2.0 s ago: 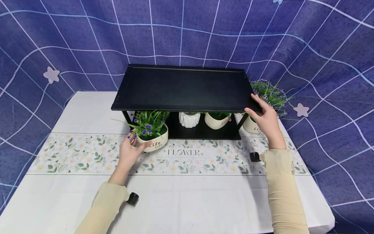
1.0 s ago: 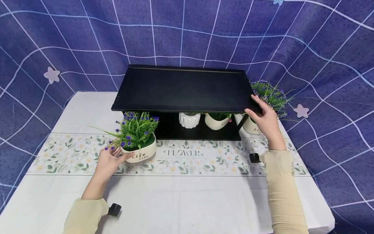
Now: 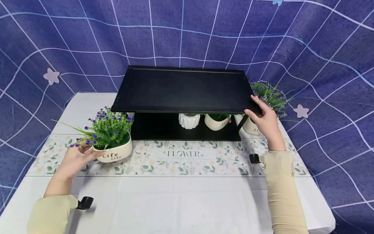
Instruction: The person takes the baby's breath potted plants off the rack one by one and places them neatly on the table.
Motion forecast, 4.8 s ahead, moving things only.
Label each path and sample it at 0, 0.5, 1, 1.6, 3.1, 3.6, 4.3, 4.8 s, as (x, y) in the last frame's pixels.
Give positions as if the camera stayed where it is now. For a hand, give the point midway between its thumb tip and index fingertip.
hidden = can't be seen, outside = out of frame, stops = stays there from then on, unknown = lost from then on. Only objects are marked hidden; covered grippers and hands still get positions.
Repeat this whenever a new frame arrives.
purple-flowered plant in cream oval pot: (111, 139) (102, 132) (93, 129) (94, 125) (94, 124) (94, 122) (98, 116) (100, 111)
left hand: (96, 151) (82, 138) (80, 134) (76, 131) (84, 136) (89, 133) (93, 125) (94, 118)

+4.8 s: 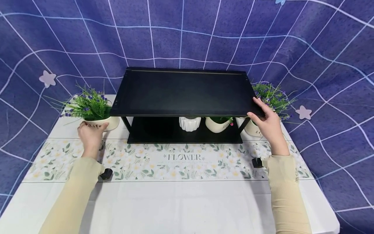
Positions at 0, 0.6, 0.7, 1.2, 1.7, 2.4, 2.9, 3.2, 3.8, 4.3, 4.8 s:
left hand: (92, 121) (91, 123) (91, 126) (122, 137) (150, 127) (177, 119) (184, 112) (187, 113) (187, 113) stops

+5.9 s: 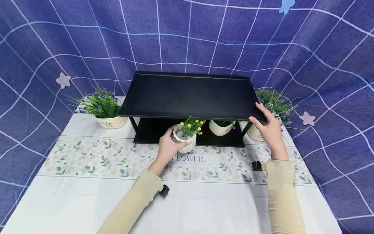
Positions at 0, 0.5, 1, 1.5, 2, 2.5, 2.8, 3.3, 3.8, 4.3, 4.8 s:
yellow-flowered plant in white ribbed pot: (186, 136) (181, 141) (174, 143) (161, 144) (148, 145) (130, 145) (120, 141) (112, 134) (109, 129) stops
left hand: (180, 133) (174, 139) (166, 143) (154, 146) (141, 147) (121, 148) (111, 143) (105, 135) (102, 131) (103, 128) (101, 127)

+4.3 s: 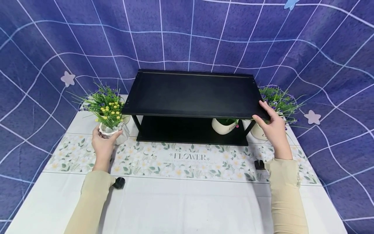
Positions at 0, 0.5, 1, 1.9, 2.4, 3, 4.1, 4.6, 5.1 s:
left hand: (106, 126) (105, 125) (104, 126) (134, 138) (164, 135) (181, 129) (204, 123) (210, 122) (217, 120)

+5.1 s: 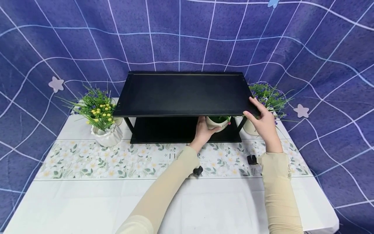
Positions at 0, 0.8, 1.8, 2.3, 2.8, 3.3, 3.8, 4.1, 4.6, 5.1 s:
pink-flowered plant in cream oval pot: (217, 122) (218, 121) (211, 125) (207, 131) (204, 135) (198, 139) (191, 142) (188, 145) (172, 147) (145, 149)
left hand: (210, 118) (212, 118) (204, 123) (199, 130) (196, 136) (189, 141) (180, 146) (176, 149) (159, 150) (127, 153)

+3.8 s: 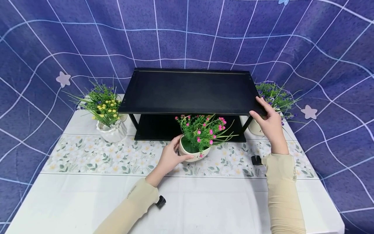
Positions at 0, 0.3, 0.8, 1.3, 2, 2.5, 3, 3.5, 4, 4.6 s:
pink-flowered plant in cream oval pot: (196, 141) (192, 144) (176, 145) (150, 146) (123, 149) (115, 152) (111, 150) (111, 151) (110, 145) (110, 141)
left hand: (184, 144) (180, 147) (163, 148) (132, 150) (107, 156) (99, 162) (92, 162) (98, 158) (99, 150) (99, 147)

